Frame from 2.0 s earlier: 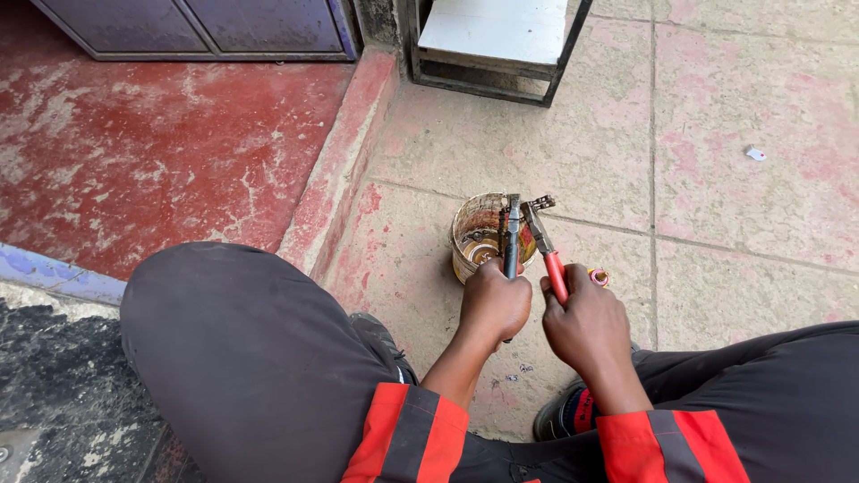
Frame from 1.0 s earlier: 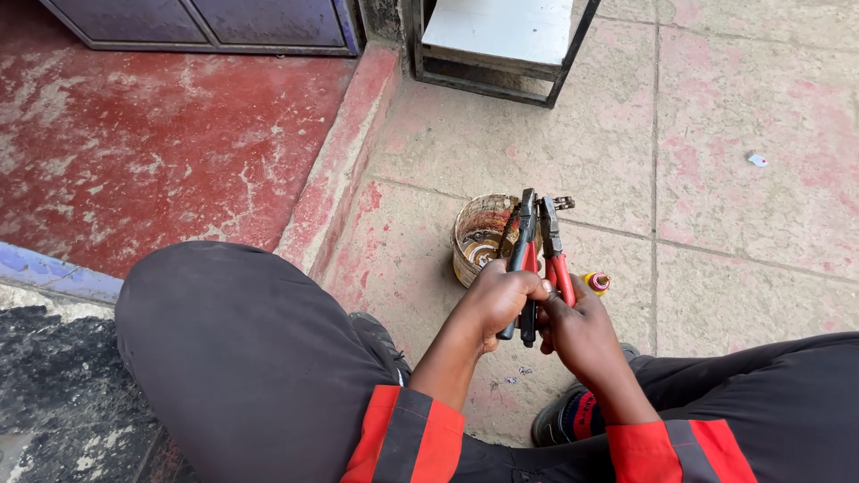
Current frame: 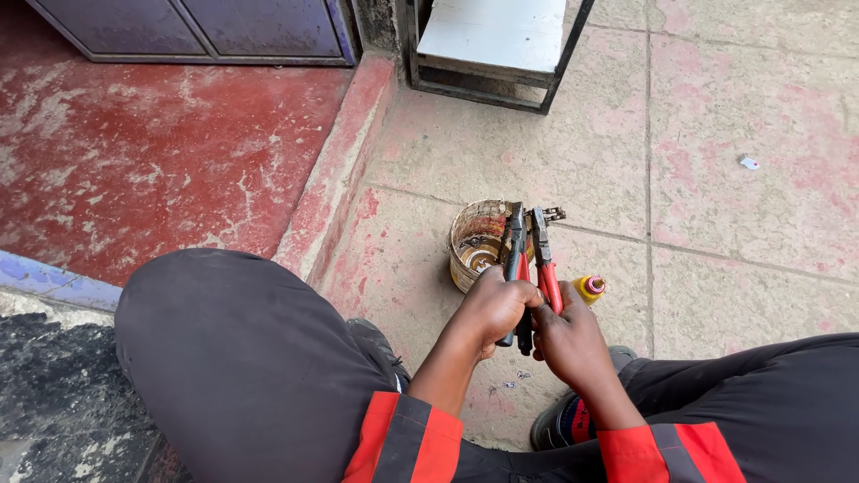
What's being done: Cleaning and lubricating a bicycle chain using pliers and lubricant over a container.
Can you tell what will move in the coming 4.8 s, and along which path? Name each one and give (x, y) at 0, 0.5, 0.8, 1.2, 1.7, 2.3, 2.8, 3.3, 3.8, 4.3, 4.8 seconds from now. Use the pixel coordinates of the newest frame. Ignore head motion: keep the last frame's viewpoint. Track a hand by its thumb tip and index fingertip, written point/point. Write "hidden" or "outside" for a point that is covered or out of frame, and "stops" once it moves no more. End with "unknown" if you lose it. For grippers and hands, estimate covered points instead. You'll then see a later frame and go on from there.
black and red handled cutting pliers: (517, 263) (515, 264) (514, 263) (516, 263) (514, 263) (511, 256) (505, 249) (514, 253) (511, 249) (510, 242) (518, 222)
red handled pliers: (545, 267) (542, 268) (541, 268) (544, 268) (542, 268) (615, 248) (606, 237) (780, 245) (779, 227) (731, 196) (576, 227)
short bicycle chain: (530, 215) (527, 217) (524, 217) (528, 217) (526, 217) (526, 204) (519, 197) (531, 201) (527, 197) (528, 195) (505, 179)
left hand: (535, 302)/(535, 291) (536, 305)/(533, 293) (528, 300)/(523, 286) (527, 304)/(514, 290) (522, 301)/(516, 291) (518, 286)/(530, 265) (521, 291)/(528, 266) (524, 291)/(535, 265) (514, 286)/(531, 261) (515, 286)/(533, 258) (536, 278)/(551, 257)
right hand: (528, 294)/(534, 309) (534, 303)/(534, 311) (530, 296)/(531, 308) (536, 305)/(538, 314) (534, 307)/(536, 313) (601, 277)/(611, 264) (590, 266)/(604, 267) (703, 232)/(702, 242) (703, 220)/(702, 240) (711, 226)/(712, 231) (584, 287)/(595, 274)

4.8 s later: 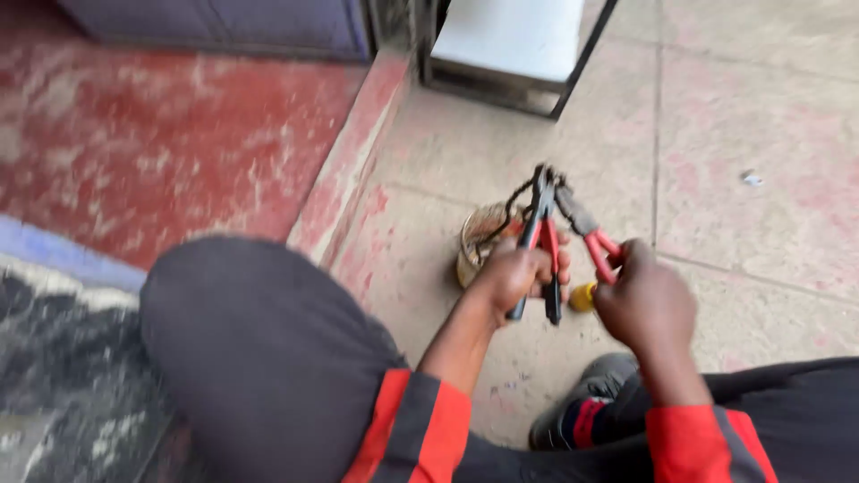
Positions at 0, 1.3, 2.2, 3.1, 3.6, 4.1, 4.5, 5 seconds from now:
black and red handled cutting pliers: (540, 231) (525, 239) (542, 248) (546, 257) (541, 262) stops
red handled pliers: (593, 237) (580, 250) (588, 264) (606, 255) (600, 255) (594, 257) stops
short bicycle chain: (528, 188) (537, 188) (555, 197) (564, 201) (559, 206) stops
left hand: (558, 287)/(571, 266) (545, 284)/(565, 248) (552, 292)/(581, 255) (559, 294)/(571, 277) (561, 299)/(560, 278) (561, 304)/(559, 276) (569, 300)/(570, 270) (557, 300)/(562, 268)
right hand: (601, 297)/(611, 285) (578, 292)/(595, 284) (581, 285)/(564, 276) (598, 278)/(590, 276) (596, 282)/(589, 261) (591, 282)/(593, 257) (586, 283)/(577, 272) (588, 280)/(577, 283)

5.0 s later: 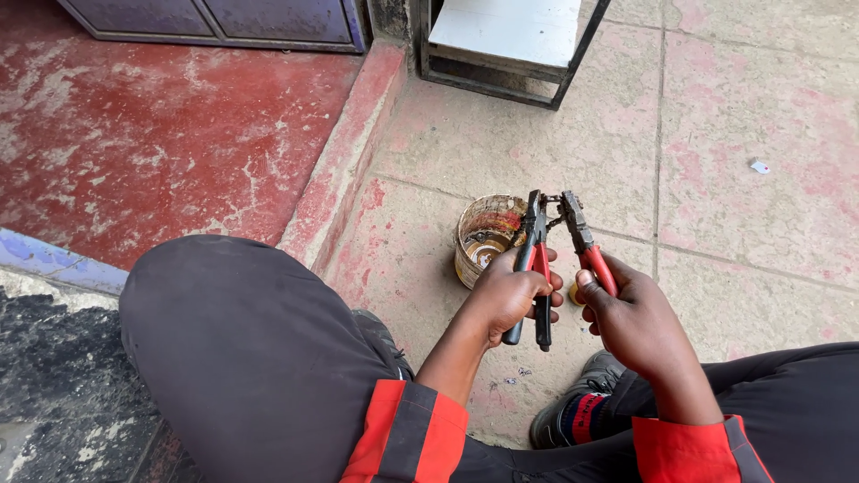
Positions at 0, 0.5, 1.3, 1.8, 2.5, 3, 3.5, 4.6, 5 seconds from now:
black and red handled cutting pliers: (534, 254) (532, 256) (532, 258) (533, 256) (536, 257) (535, 256) (535, 254) (525, 252) (518, 246)
red handled pliers: (588, 251) (585, 253) (585, 258) (582, 256) (589, 257) (583, 257) (584, 262) (577, 246) (572, 264)
short bicycle chain: (552, 199) (550, 202) (550, 204) (548, 202) (552, 202) (544, 202) (544, 203) (527, 200) (529, 193)
left hand: (549, 290)/(556, 257) (549, 271)/(550, 258) (554, 281)/(550, 261) (555, 275)/(550, 255) (557, 285)/(552, 255) (552, 277)/(561, 259) (554, 275)/(564, 266) (554, 272)/(563, 255) (546, 270)/(547, 257)
right hand: (580, 271)/(570, 274) (575, 276)/(567, 278) (573, 279)/(564, 288) (571, 276)/(563, 285) (581, 278)/(572, 281) (576, 280)/(566, 274) (582, 291)/(573, 267) (593, 283)/(594, 262) (570, 288)/(566, 287)

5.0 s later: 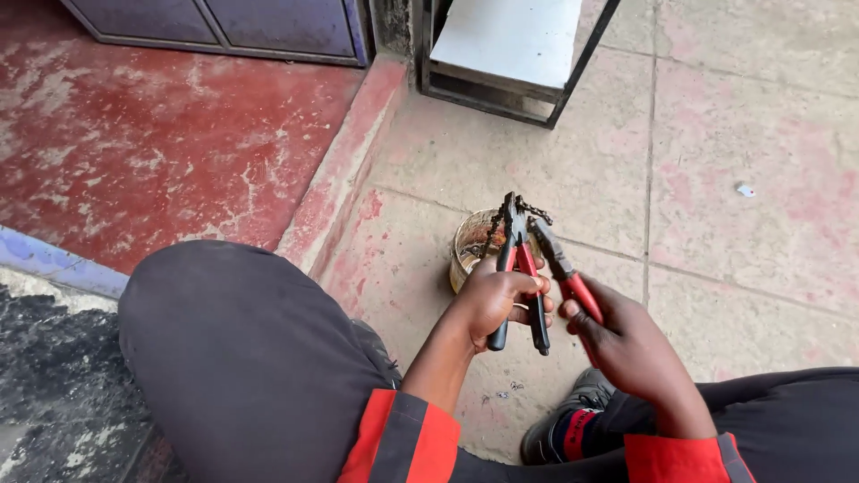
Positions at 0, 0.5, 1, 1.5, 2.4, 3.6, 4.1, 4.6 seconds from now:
short bicycle chain: (528, 208) (540, 212) (550, 216) (549, 216) (547, 221) (537, 227) (550, 212) (546, 217)
left hand: (543, 283)/(543, 271) (553, 294)/(551, 277) (549, 307)/(549, 274) (544, 311)/(548, 274) (542, 311)/(541, 279) (524, 305)/(508, 277) (539, 309)/(544, 275) (542, 309)/(537, 281)
right hand: (565, 302)/(562, 300) (564, 303)/(554, 304) (575, 305)/(557, 291) (580, 302)/(555, 285) (567, 306)/(553, 289) (543, 305)/(546, 292) (552, 301)/(537, 282) (557, 292)/(549, 280)

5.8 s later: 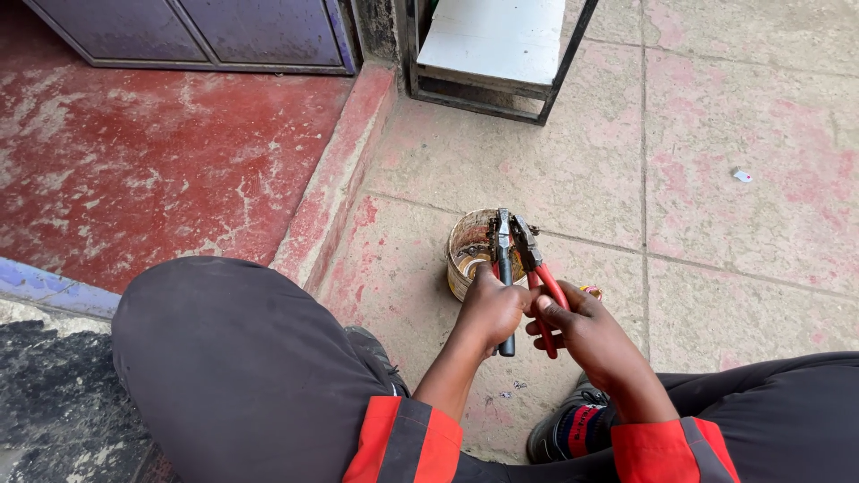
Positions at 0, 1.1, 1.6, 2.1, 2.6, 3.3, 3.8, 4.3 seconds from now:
red handled pliers: (537, 272) (529, 289) stops
short bicycle chain: (513, 221) (512, 238) (513, 233) (511, 237) (510, 246) (507, 240) stops
left hand: (535, 307)/(512, 277) (503, 310)/(480, 276) (509, 306)/(485, 270) (506, 303)/(484, 274) (502, 312)/(478, 275) (513, 307)/(514, 286) (505, 304)/(492, 283) (505, 306)/(487, 278)
right hand: (536, 297)/(525, 299) (520, 306)/(531, 308) (528, 302)/(539, 303) (531, 306)/(543, 305) (531, 312)/(543, 311) (528, 303)/(532, 311) (529, 305)/(540, 309) (527, 304)/(541, 306)

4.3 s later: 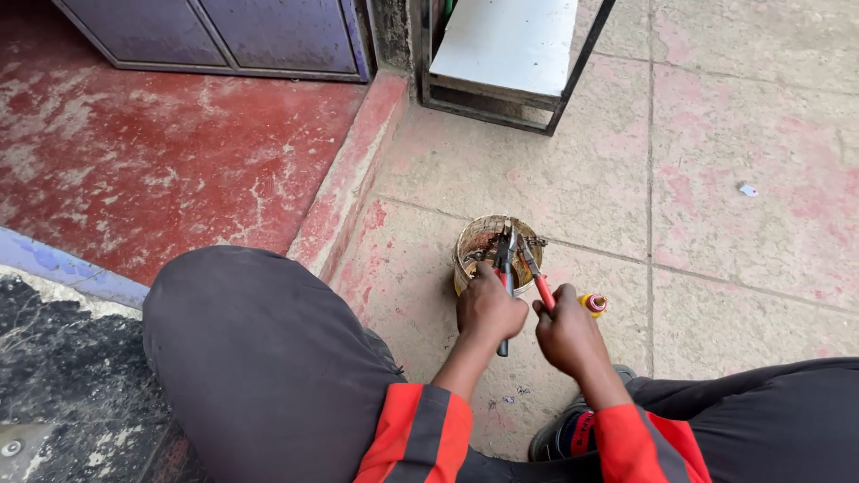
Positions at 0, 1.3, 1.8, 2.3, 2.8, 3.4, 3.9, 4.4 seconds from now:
black and red handled cutting pliers: (506, 278) (516, 267) (514, 255) (504, 250) (512, 252) (526, 258) stops
red handled pliers: (540, 279) (520, 375) (527, 357) stops
short bicycle chain: (519, 239) (532, 223) (528, 208) (515, 204) (522, 203) (540, 203) stops
yellow lubricant bottle with red cap: (591, 307) (591, 307) (582, 282) (617, 107) (577, 139) (587, 123) (596, 111) (595, 105)
left hand: (513, 307)/(496, 279) (529, 302)/(524, 279) (529, 286)/(524, 263) (526, 279)/(515, 257) (538, 284)/(523, 264) (550, 288)/(540, 265) stops
right hand: (535, 305)/(547, 308) (518, 382)/(522, 380) (565, 292)/(588, 297) (596, 152)/(641, 119) (601, 217)/(611, 154) (601, 211)/(610, 151) stops

